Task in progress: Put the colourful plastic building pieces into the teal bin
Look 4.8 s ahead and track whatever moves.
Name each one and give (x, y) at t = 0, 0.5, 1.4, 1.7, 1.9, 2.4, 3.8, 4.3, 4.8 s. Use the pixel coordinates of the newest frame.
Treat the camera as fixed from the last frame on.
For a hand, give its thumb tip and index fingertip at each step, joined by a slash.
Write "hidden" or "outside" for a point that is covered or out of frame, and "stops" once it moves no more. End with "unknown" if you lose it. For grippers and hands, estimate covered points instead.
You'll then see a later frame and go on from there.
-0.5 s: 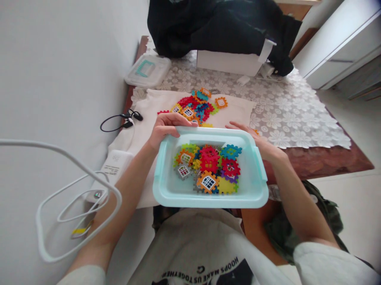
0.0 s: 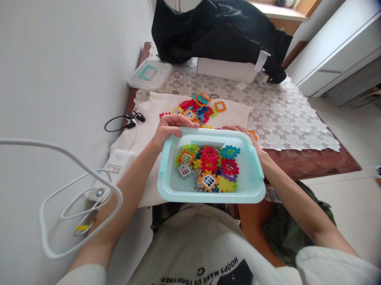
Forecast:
orange building piece: (252, 135) (246, 132) (234, 129) (241, 129) (245, 132) hidden hidden hidden hidden
bunch of colourful building pieces: (188, 116) (188, 116) (188, 116) (188, 116) (188, 116) (188, 116) (189, 122) (192, 123) (192, 123)
left hand: (182, 134)/(192, 126) (182, 135)/(189, 127) (182, 135)/(188, 127) (182, 135)/(189, 127) (182, 135)/(189, 127) (181, 136)/(191, 126) (176, 119)/(177, 114) (189, 127)/(183, 120) (191, 126)/(185, 120)
right hand: (229, 140)/(219, 132) (242, 140)/(237, 126) (239, 139)/(234, 133) (245, 139)/(242, 127) (247, 143)/(241, 132) (242, 142)/(236, 136) (209, 132)/(202, 123) (208, 128)/(201, 120) (208, 126)/(202, 115)

